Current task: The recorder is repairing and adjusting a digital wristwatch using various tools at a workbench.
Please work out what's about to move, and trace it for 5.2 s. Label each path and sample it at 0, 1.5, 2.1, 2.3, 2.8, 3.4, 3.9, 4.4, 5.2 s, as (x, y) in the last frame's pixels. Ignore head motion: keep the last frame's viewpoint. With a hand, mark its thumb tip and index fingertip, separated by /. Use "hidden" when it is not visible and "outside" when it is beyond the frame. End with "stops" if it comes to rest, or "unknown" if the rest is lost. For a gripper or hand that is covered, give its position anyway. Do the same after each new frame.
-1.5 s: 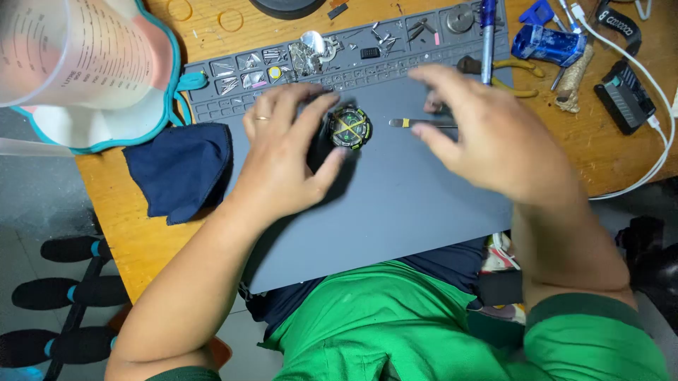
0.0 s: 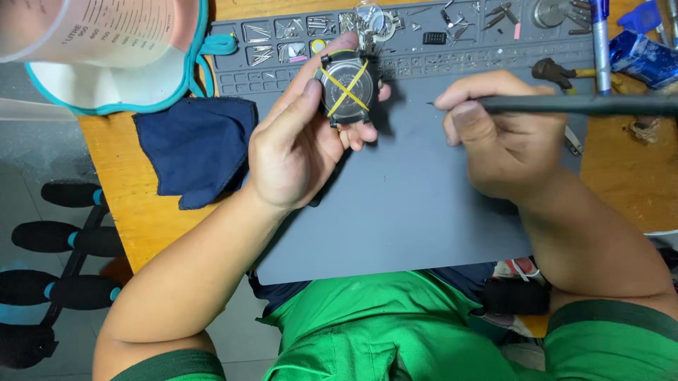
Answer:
black and green watch case: (346, 88) (303, 68) (316, 72) (318, 73) (319, 72) (317, 74) (319, 74) (346, 92) (370, 113)
dark precision screwdriver: (556, 105) (441, 132) (449, 151) (454, 148) (427, 145) (435, 150) (464, 163) (482, 163) (508, 189)
yellow rubber band: (347, 89) (304, 67) (318, 73) (319, 74) (321, 71) (320, 74) (321, 74) (350, 92) (374, 108)
left hand: (315, 85)/(347, 41) (272, 65)/(298, 30) (291, 68)/(314, 33) (291, 68)/(314, 32) (293, 70)/(317, 36) (293, 70)/(315, 38) (292, 73)/(315, 37) (327, 99)/(349, 44) (352, 135)/(361, 109)
right hand: (461, 102)/(443, 103) (421, 109)/(429, 127) (424, 131)/(442, 149) (428, 125)/(446, 146) (421, 139)/(407, 137) (425, 145)/(414, 138) (441, 156)/(442, 163) (459, 158)/(440, 144) (481, 187)/(471, 163)

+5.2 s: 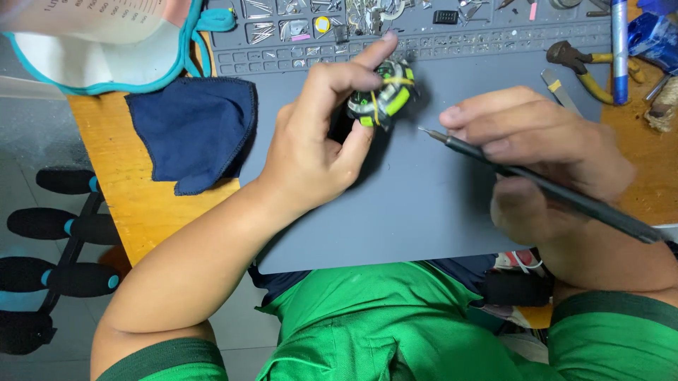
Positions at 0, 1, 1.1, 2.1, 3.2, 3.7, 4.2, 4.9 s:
black and green watch case: (381, 93) (382, 138) (380, 140) (384, 146) (385, 145) (384, 140) (378, 123) (386, 119)
dark precision screwdriver: (538, 184) (494, 207) (497, 208) (490, 215) (470, 199) (470, 187) (468, 174) (479, 168)
yellow rubber band: (387, 88) (384, 137) (383, 139) (387, 145) (389, 145) (389, 135) (386, 113) (401, 105)
left hand: (361, 118)/(372, 88) (399, 175)/(345, 61) (395, 175)/(344, 66) (395, 177)/(371, 79) (399, 178)/(374, 77) (390, 181)/(379, 61) (397, 146)/(390, 61) (391, 139)/(393, 85)
right hand: (507, 181)/(496, 153) (456, 208)/(460, 182) (456, 209)/(457, 185) (445, 206)/(441, 195) (428, 196)/(418, 182) (437, 169)/(423, 151) (441, 155)/(425, 136) (450, 138)/(438, 121)

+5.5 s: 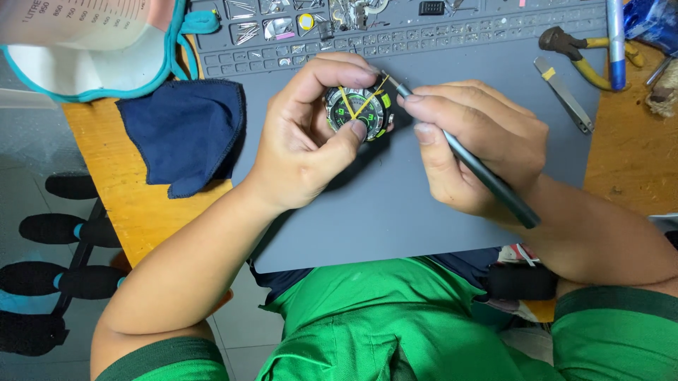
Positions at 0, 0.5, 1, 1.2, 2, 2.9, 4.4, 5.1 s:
black and green watch case: (357, 111) (346, 113) (348, 116) (348, 113) (338, 106) (323, 135) (329, 137) (322, 103)
dark precision screwdriver: (462, 152) (452, 156) (449, 159) (452, 157) (485, 169) (451, 163) (430, 170) (472, 54)
yellow rubber band: (371, 98) (361, 104) (363, 108) (364, 102) (327, 104) (330, 135) (353, 127) (319, 108)
left hand: (360, 121)/(366, 84) (366, 127)/(354, 102) (380, 129)/(358, 84) (379, 126)/(362, 76) (326, 126)/(344, 65) (300, 65)/(375, 115) (312, 77)/(362, 107) (303, 59)/(338, 59)
right hand: (428, 121)/(414, 109) (416, 130)/(405, 114) (413, 132)/(402, 117) (416, 130)/(405, 113) (432, 140)/(421, 131) (411, 157)/(405, 139) (410, 162)/(398, 141) (430, 114)/(410, 92)

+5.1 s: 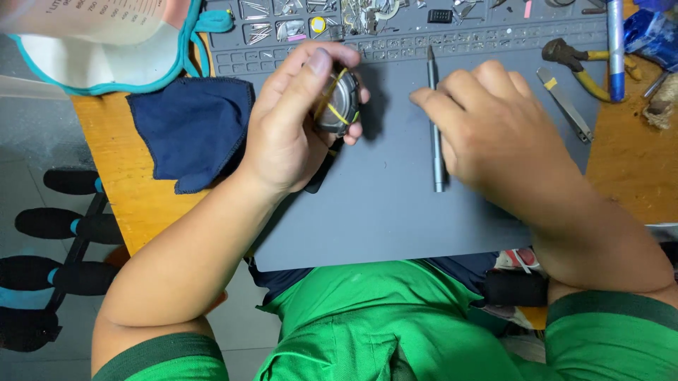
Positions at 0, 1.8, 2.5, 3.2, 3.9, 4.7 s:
black and green watch case: (338, 101) (361, 91) (375, 99) (373, 120) (387, 115) (367, 109)
yellow rubber band: (335, 106) (363, 95) (379, 99) (373, 129) (393, 119) (379, 127)
left hand: (323, 58)/(354, 60) (364, 105)/(381, 55) (358, 113)/(364, 98) (368, 116)/(395, 69) (393, 149)/(404, 67) (403, 140)/(381, 87)

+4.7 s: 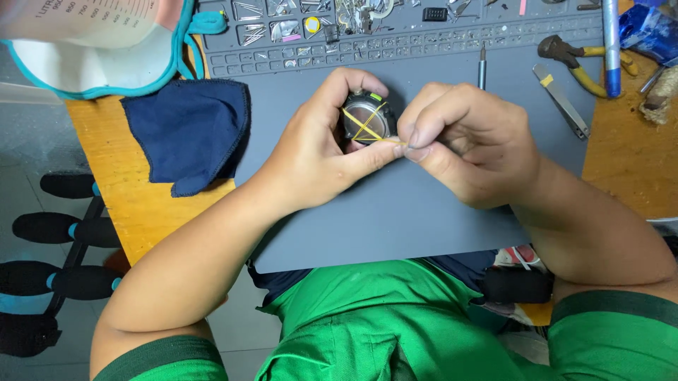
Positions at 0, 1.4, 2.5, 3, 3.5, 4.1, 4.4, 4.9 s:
black and green watch case: (367, 120) (387, 130) (372, 133) (401, 147) (391, 138) stops
black watch strap bundle: hidden hidden hidden (355, 101) (330, 107) (341, 111) (343, 114) (361, 108)
yellow rubber band: (379, 139) (404, 114) (396, 116) (454, 49) (415, 74) (447, 81) (448, 49) (432, 78)
left hand: (404, 151)/(380, 96) (381, 113)/(391, 80) (371, 94)/(390, 102) (394, 138)/(401, 116) (359, 101)/(350, 81) (331, 107)/(299, 112) (350, 131)/(325, 108) (366, 114)/(350, 106)
right hand: (409, 144)/(418, 139) (433, 95)/(432, 105) (416, 111)/(412, 113) (463, 60)/(459, 71) (430, 74)/(426, 67) (460, 65)/(453, 83) (459, 85)/(425, 84) (397, 113)/(406, 66)

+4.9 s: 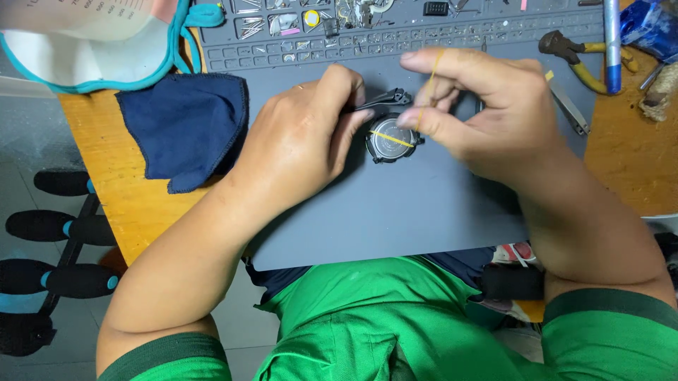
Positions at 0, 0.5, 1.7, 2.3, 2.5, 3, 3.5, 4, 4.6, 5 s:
black watch strap bundle: (362, 106) (398, 91) (374, 85) (371, 96) (371, 81) (365, 76) (392, 209) (385, 161) (382, 129) (388, 169)
yellow rubber band: (434, 76) (436, 81) (384, 97) (394, 124) (378, 99) (384, 104) (404, 182) (393, 148) (369, 136) (401, 146)
left hand: (368, 113)/(352, 105) (369, 106)/(376, 94) (364, 94)/(374, 86) (362, 103)/(376, 102) (362, 90)/(368, 98) (351, 86)/(357, 97) (378, 208)/(379, 211) (375, 162)/(371, 173) (351, 140)/(363, 147) (375, 173)/(375, 177)
right hand: (399, 111)/(408, 64) (408, 96)/(417, 75) (399, 117)/(388, 108) (430, 161)/(425, 171) (402, 120)/(393, 112) (453, 133)/(444, 147) (432, 134)/(437, 155) (447, 165)/(400, 154) (429, 124)/(422, 127) (471, 169)/(424, 51)

